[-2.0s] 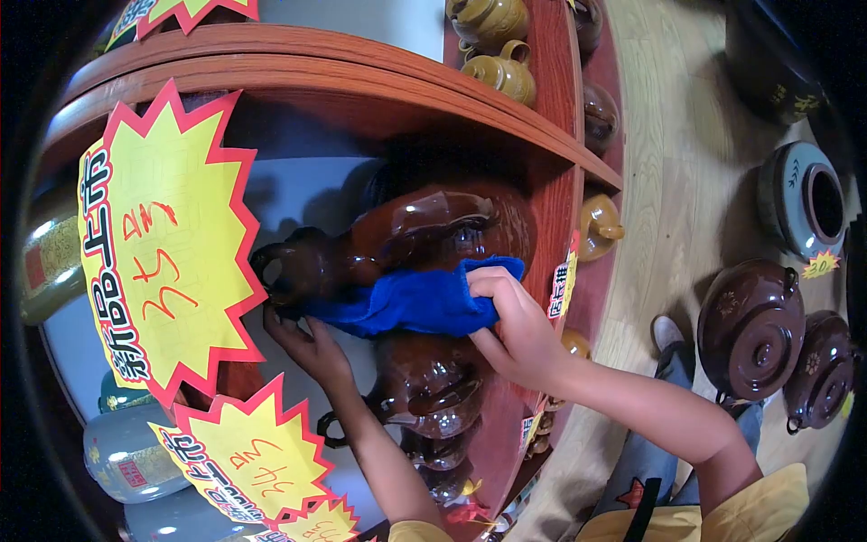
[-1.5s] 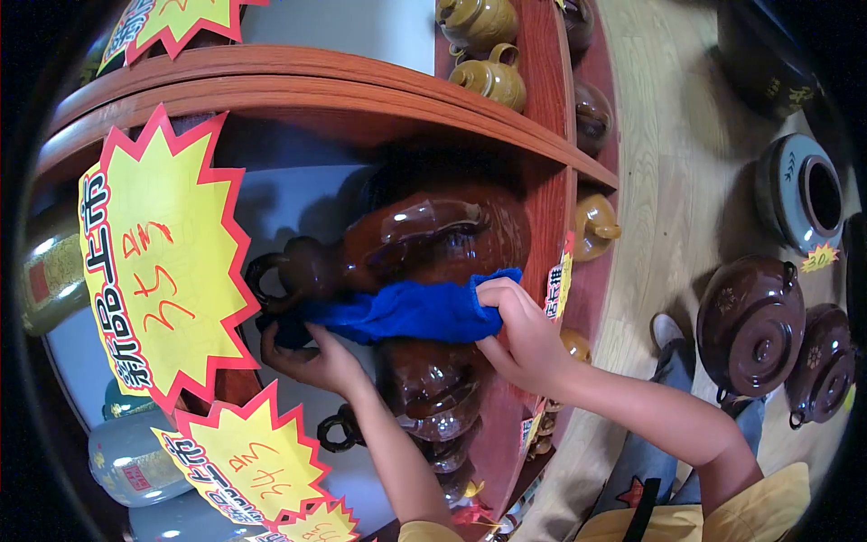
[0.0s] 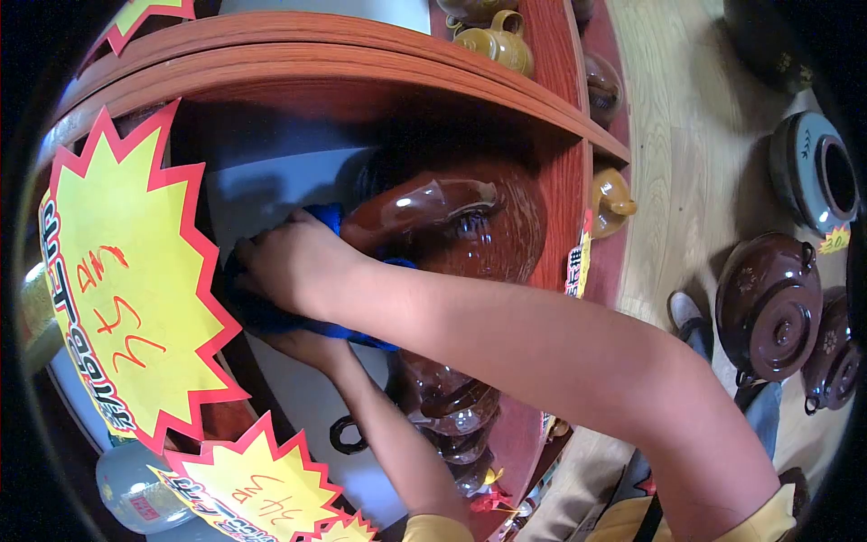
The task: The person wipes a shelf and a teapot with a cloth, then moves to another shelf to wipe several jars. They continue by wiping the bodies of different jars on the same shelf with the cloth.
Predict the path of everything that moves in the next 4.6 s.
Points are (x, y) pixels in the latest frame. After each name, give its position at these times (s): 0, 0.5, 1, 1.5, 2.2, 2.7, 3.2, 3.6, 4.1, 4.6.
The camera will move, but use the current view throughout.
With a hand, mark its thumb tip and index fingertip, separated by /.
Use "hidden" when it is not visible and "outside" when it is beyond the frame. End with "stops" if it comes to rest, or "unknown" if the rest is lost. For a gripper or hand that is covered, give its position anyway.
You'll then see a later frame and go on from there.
blue cloth: (295, 320) (323, 262) (315, 312) (296, 308) (338, 326) (383, 266) (412, 298) (434, 328) (431, 311) (449, 331)
left hand: (267, 294)/(249, 281) (282, 289)/(237, 321) (273, 295)/(234, 325) (276, 283)/(250, 288) (328, 289)/(315, 275) (368, 278)/(367, 264) (375, 275)/(385, 262) (328, 307)/(337, 281) (294, 337)/(295, 301) (303, 292)/(306, 266)
right hand: (251, 281)/(258, 258) (265, 291)/(240, 276) (258, 268)/(248, 257) (257, 258)/(262, 238) (293, 274)/(289, 259) (302, 302)/(292, 263) (428, 348)/(398, 313) (494, 357)/(476, 326) (496, 350)/(470, 332) (531, 346)/(538, 323)

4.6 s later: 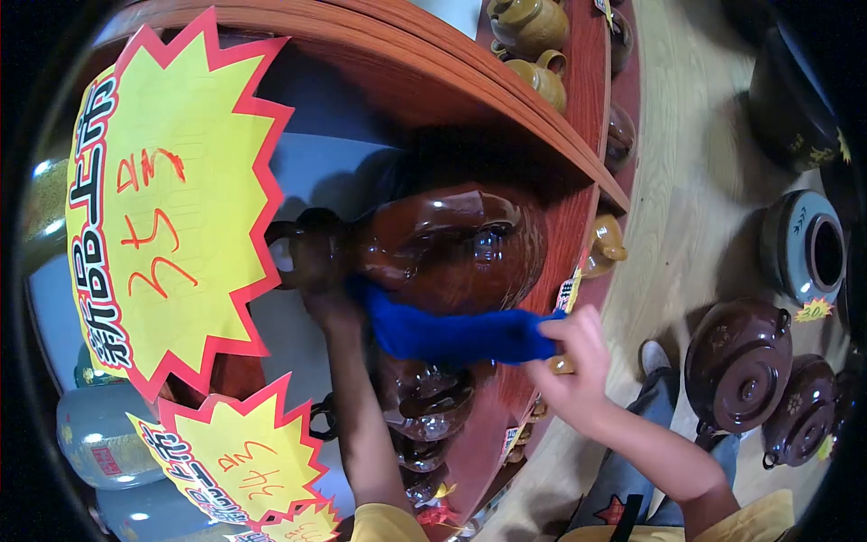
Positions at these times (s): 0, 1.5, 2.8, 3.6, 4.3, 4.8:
blue cloth: (447, 333) (450, 329) (460, 335) (498, 356) (598, 368) (587, 411)
right hand: (527, 357)/(540, 335) (507, 305)/(513, 270) (510, 273)/(534, 192) (555, 379)/(558, 359) (644, 401)/(645, 384) (637, 436)/(624, 425)

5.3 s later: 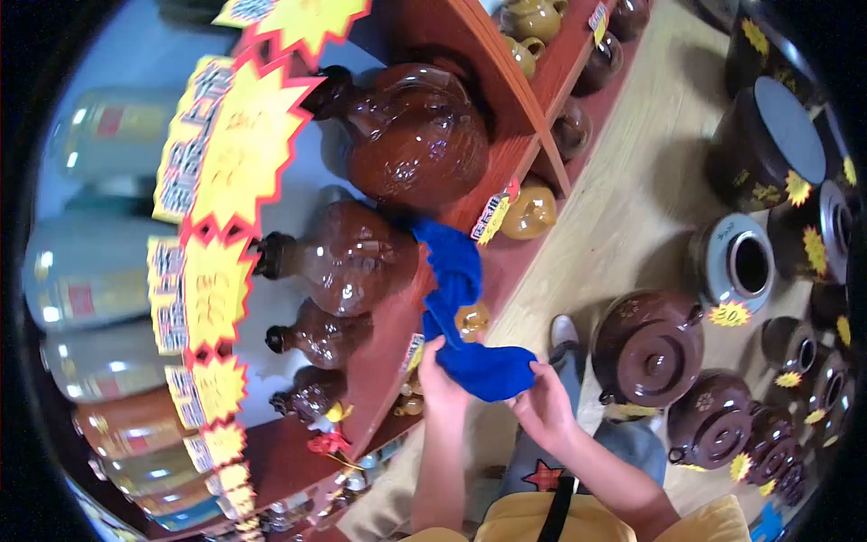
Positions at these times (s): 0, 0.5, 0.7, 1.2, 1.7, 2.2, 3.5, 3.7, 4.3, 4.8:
blue cloth: (458, 325) (468, 501) outside outside (398, 533) (445, 468) (420, 309) (411, 307) (442, 331) (421, 302)
left hand: (443, 339)/(450, 325) (435, 506)/(421, 471) outside/(424, 517) outside/(409, 518) outside/(412, 524) (347, 530)/(368, 500) (416, 318)/(416, 295) (415, 310)/(412, 289) (419, 348)/(424, 325) (402, 332)/(403, 308)
right hand: (536, 363)/(523, 355) (624, 482)/(610, 474) (685, 502)/(672, 499) (676, 517)/(668, 516) (539, 457)/(527, 452) (526, 396)/(530, 389) (404, 220)/(404, 207) (400, 215)/(403, 203) (428, 246)/(432, 223) (394, 202)/(391, 185)

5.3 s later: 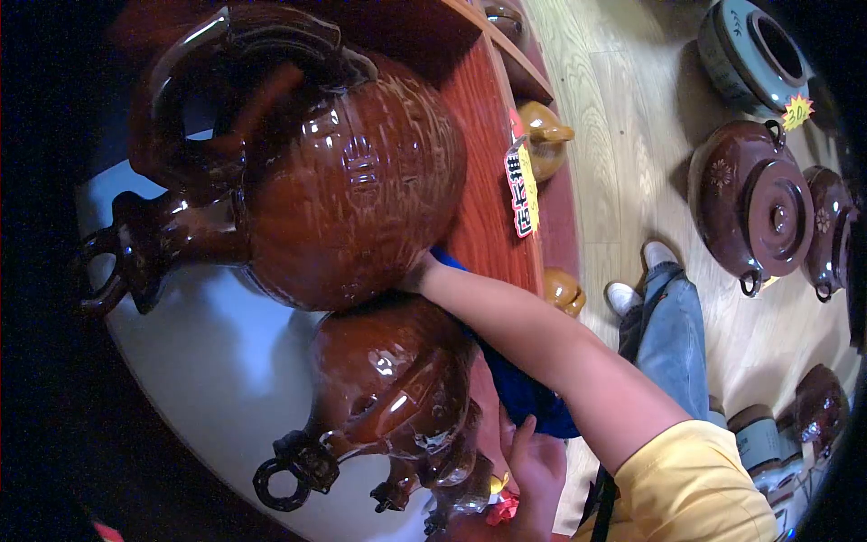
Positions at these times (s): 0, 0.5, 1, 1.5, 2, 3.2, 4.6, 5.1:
blue cloth: (518, 386) (520, 397) (571, 404) (561, 405) (560, 408) (651, 511) hidden hidden
right hand: (361, 270)/(341, 253) (401, 273)/(393, 264) (487, 303)/(469, 274) (448, 276)/(433, 256) (483, 260)/(479, 220) (728, 354)/(720, 329) unknown

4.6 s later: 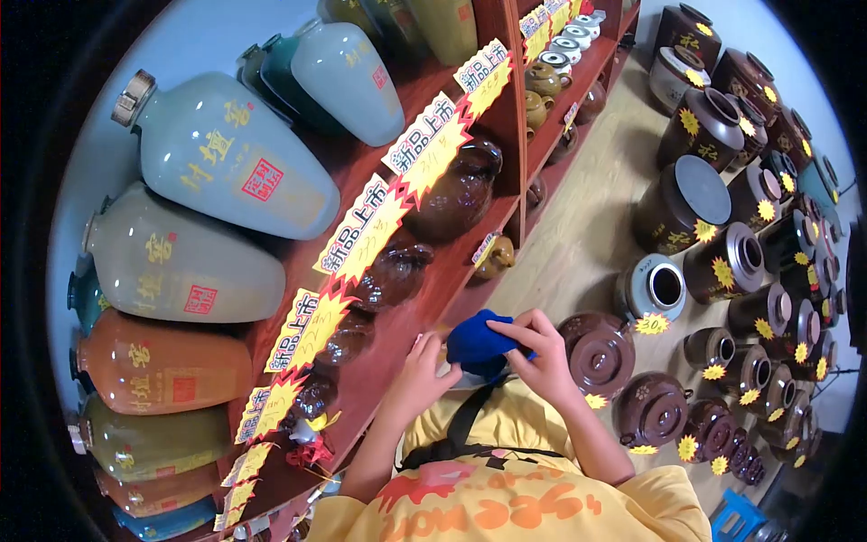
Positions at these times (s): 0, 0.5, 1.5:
blue cloth: (481, 341) (467, 338) (535, 328)
left hand: (456, 366)/(445, 335) (439, 343)/(427, 339) (508, 353)/(508, 340)
right hand: (512, 351)/(496, 326) (522, 331)/(514, 315) (529, 344)/(520, 325)

